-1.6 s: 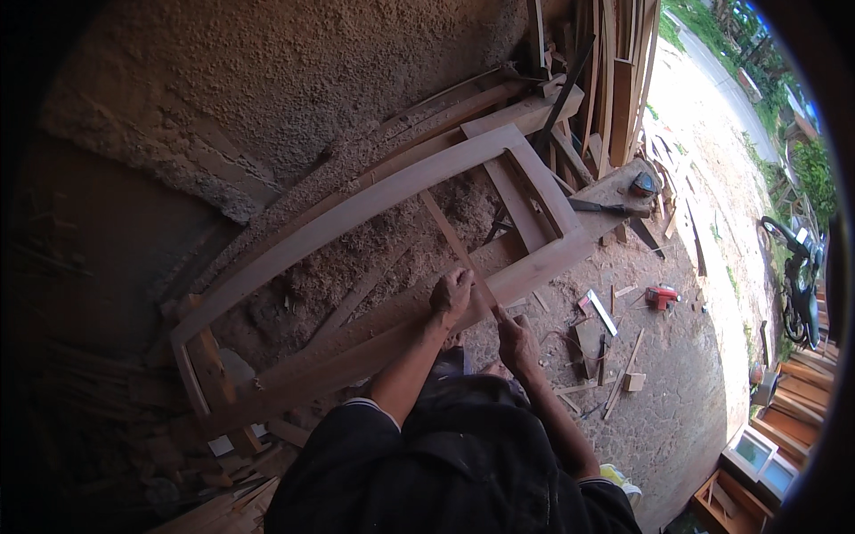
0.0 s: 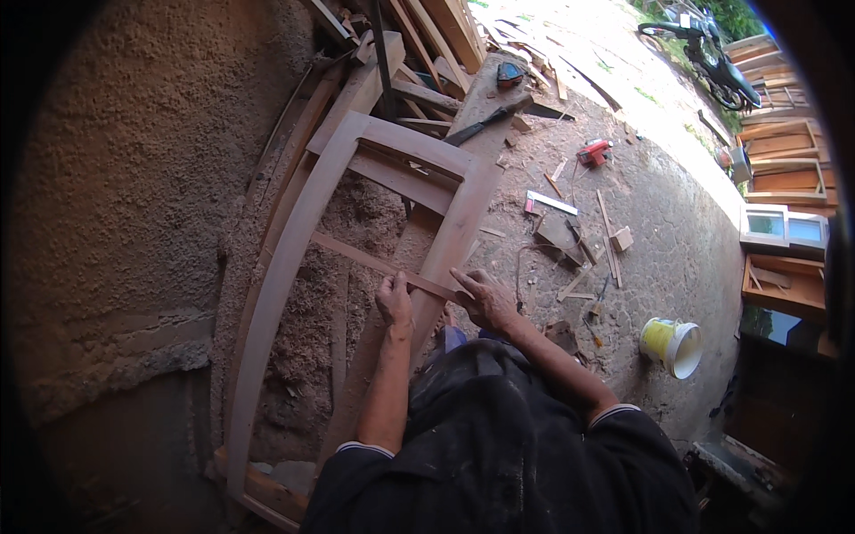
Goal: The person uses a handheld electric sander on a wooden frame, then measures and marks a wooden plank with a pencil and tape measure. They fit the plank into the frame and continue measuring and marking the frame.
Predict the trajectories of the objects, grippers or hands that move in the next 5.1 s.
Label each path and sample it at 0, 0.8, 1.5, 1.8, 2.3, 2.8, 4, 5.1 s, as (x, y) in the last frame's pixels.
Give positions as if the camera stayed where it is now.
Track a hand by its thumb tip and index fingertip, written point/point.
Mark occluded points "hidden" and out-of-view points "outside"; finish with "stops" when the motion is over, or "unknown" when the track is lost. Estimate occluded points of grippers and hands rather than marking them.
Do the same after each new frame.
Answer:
thin wooden strip: (390, 270) (391, 295) (379, 315) (374, 323) (366, 337) (377, 271) (383, 262) (413, 272)
orange carpenter's pencil: (552, 184) (552, 184) (552, 184) (556, 178) (588, 162) (497, 282) (446, 298) (535, 186)
left hand: (399, 271)/(406, 280) (376, 281)/(377, 293) (368, 311)/(345, 325) (347, 316)/(336, 330) (365, 330)/(358, 336) (406, 280)/(405, 285) (413, 270)/(414, 283) (396, 270)/(402, 249)
right hand: (461, 297)/(455, 271) (533, 387)/(533, 388) (556, 210)/(554, 206) (550, 210)/(550, 205) (568, 204)/(565, 201) (457, 283)/(454, 281) (435, 287)/(436, 287) (524, 181)/(520, 180)

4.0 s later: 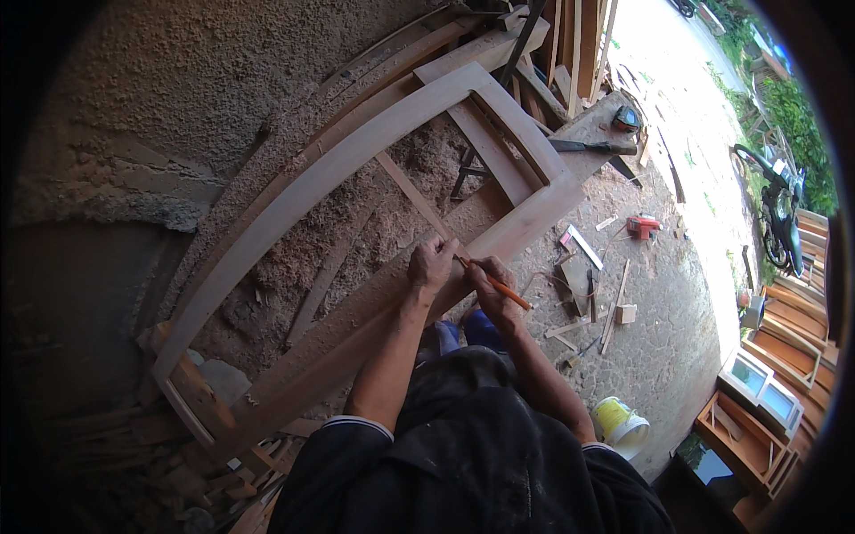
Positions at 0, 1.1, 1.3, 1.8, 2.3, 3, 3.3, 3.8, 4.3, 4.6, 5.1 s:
thin wooden strip: (430, 216) (460, 241) (463, 244) (551, 163) (578, 127) (572, 138) (579, 136) (579, 141) (588, 144) (588, 144) (617, 137)
orange carpenter's pencil: (497, 284) (606, 228) (615, 184) (618, 164) (705, 201) (705, 167) (706, 163) (701, 158) (686, 107) (678, 99) (678, 104)
large wooden-handled chisel: (594, 147) (594, 147) (594, 147) (607, 153) (665, 166) (679, 150) (677, 146) (670, 143) (665, 115) (661, 114) (655, 126)
left hand: (456, 239)/(448, 252) (441, 231)/(459, 215) (447, 242)/(463, 233) (509, 209)/(501, 185) (546, 164)/(543, 149) (574, 154)/(578, 146) (587, 154)/(591, 146) (588, 157)/(590, 153) (591, 156)/(590, 151) (591, 155)/(590, 153) (618, 149)/(621, 123)
right hand: (472, 268)/(471, 267) (596, 217)/(591, 214) (616, 183)/(614, 169) (620, 165)/(616, 152) (683, 202)/(675, 197) (690, 166)/(682, 171) (692, 162)/(685, 170) (686, 159)/(679, 167) (674, 111)/(670, 128) (666, 106)/(665, 122) (667, 115)/(662, 132)

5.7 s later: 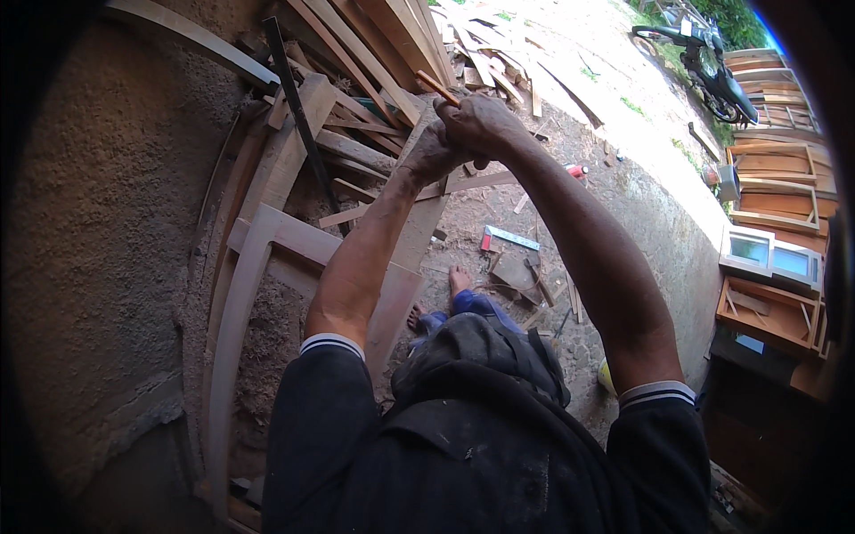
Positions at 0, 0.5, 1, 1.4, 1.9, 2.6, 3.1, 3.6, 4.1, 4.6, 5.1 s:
thin wooden strip: (425, 192) (425, 192) (425, 192) (425, 192) (425, 192) (425, 192) (375, 203) (372, 216) (335, 292) (326, 358) (301, 356)
orange carpenter's pencil: (442, 91) (435, 90) (444, 94) (437, 89) (394, 99) (438, 155) (447, 145) (545, 138) (480, 198) (495, 188) (524, 247)
large wooden-handled chisel: (452, 150) (444, 149) (451, 150) (448, 148) (447, 157) (450, 154) (462, 156) (496, 156) (416, 204) (424, 202) (416, 199)
left hand: (484, 152)/(481, 149) (481, 146)/(479, 145) (484, 151)/(481, 148) (476, 166)/(473, 138) (474, 164)/(472, 144) (474, 168)/(473, 135) (394, 199)/(382, 194) (361, 220)/(352, 224) (339, 308)/(343, 305) (306, 352)/(313, 349) (282, 353)/(286, 349)
right hand: (446, 105)/(461, 138) (436, 110)/(456, 136) (433, 110)/(456, 134) (431, 92)/(440, 65) (377, 77)/(355, 33) (449, 156)/(454, 127) (451, 147)/(468, 132) (523, 140)/(527, 137) (462, 207)/(462, 199) (481, 190)/(485, 182) (510, 252)/(512, 248)

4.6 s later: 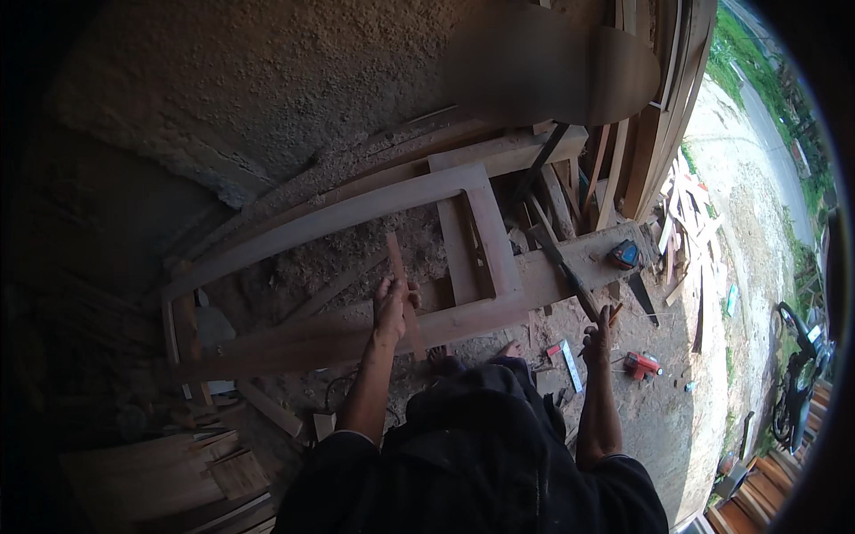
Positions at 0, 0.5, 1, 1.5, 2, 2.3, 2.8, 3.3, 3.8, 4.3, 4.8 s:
thin wooden strip: (405, 296) (375, 277) (376, 276) (383, 271) (381, 271) (379, 271) (361, 277) (363, 277) (366, 275) (398, 251) (401, 268)
orange carpenter's pencil: (613, 316) (587, 374) (573, 377) (564, 381) (563, 376) (564, 375) (561, 374) (558, 369) (557, 370) (550, 368) (543, 354)
left hand: (399, 277)/(405, 281) (373, 260)/(378, 261) (371, 252)/(376, 253) (377, 250)/(382, 250) (377, 251)/(381, 252) (376, 252)/(381, 253) (364, 257)/(368, 259) (367, 258)/(372, 259) (370, 263)/(376, 262) (406, 251)/(412, 253) (405, 260)/(409, 262)
right hand: (606, 308)/(609, 307) (577, 367)/(578, 367) (561, 370)/(563, 371) (551, 374)/(554, 374) (550, 371)/(554, 370) (551, 372)/(553, 372) (547, 369)/(550, 370) (546, 366)/(549, 368) (545, 366)/(547, 368) (539, 362)/(539, 361) (530, 354)/(533, 353)

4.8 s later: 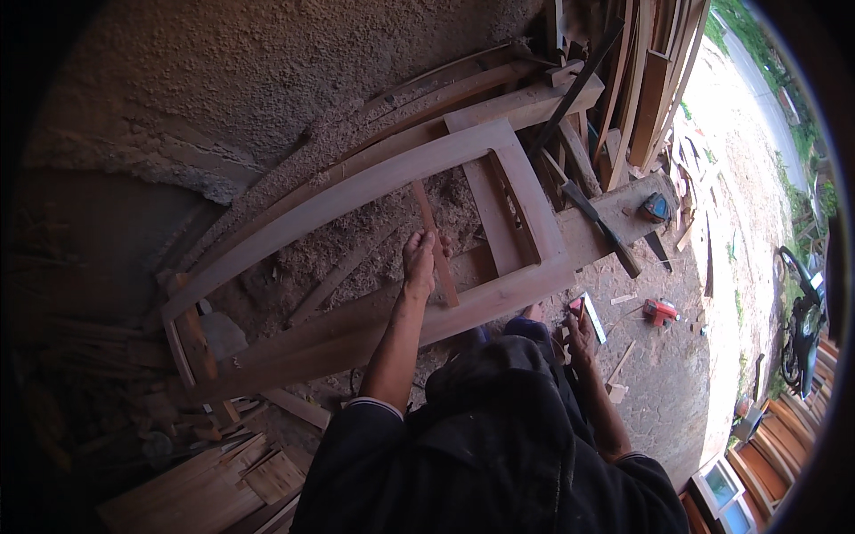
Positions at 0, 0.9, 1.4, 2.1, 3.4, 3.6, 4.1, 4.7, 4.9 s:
orange carpenter's pencil: (581, 314) (584, 330) (590, 332) (663, 219) (484, 322) (448, 340) (437, 345) (532, 322) (461, 326)
blue and orange tape measure: (655, 208) (655, 208) (655, 208) (655, 209) (478, 334) (442, 352) (432, 353) (533, 327) (469, 326)
left hand: (431, 232)/(436, 234) (435, 224)/(440, 227) (425, 220)/(430, 224) (383, 256)/(385, 252) (465, 315)/(478, 302) (437, 334)/(449, 322) (398, 331)/(404, 326) (297, 337)/(302, 334) (363, 322)/(368, 321)
right hand: (569, 315)/(570, 313) (574, 331)/(572, 327) (580, 332)/(581, 329) (649, 231)/(663, 201) (467, 353)/(478, 294) (436, 364)/(439, 314) (435, 369)/(425, 325) (534, 343)/(519, 319) (466, 347)/(454, 321)

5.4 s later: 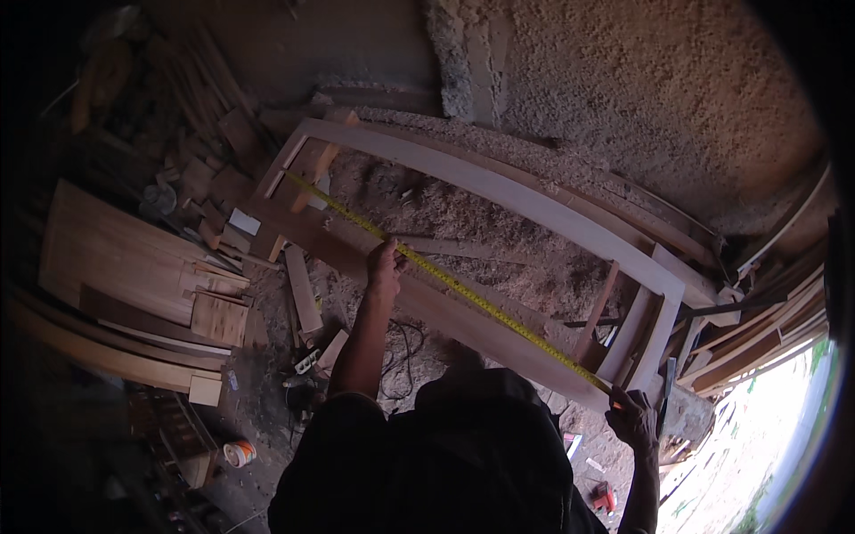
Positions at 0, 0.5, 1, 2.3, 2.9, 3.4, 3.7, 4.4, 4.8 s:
orange carpenter's pencil: (617, 406) (637, 409) (633, 400) (635, 382) (660, 408) (649, 406) stops
blue and orange tape measure: (623, 402) (644, 402) (640, 394) (639, 376) (670, 404) (657, 402) stops
left hand: (392, 238)/(398, 241) (380, 237)/(386, 239) (387, 240)/(391, 243) (396, 237)/(398, 241) (371, 231)/(373, 234) stops
right hand: (611, 415)/(614, 391) (633, 413)/(638, 393) (630, 406)/(634, 385) (633, 386)/(635, 366) (660, 414)/(665, 392) (645, 411)/(656, 388) stops

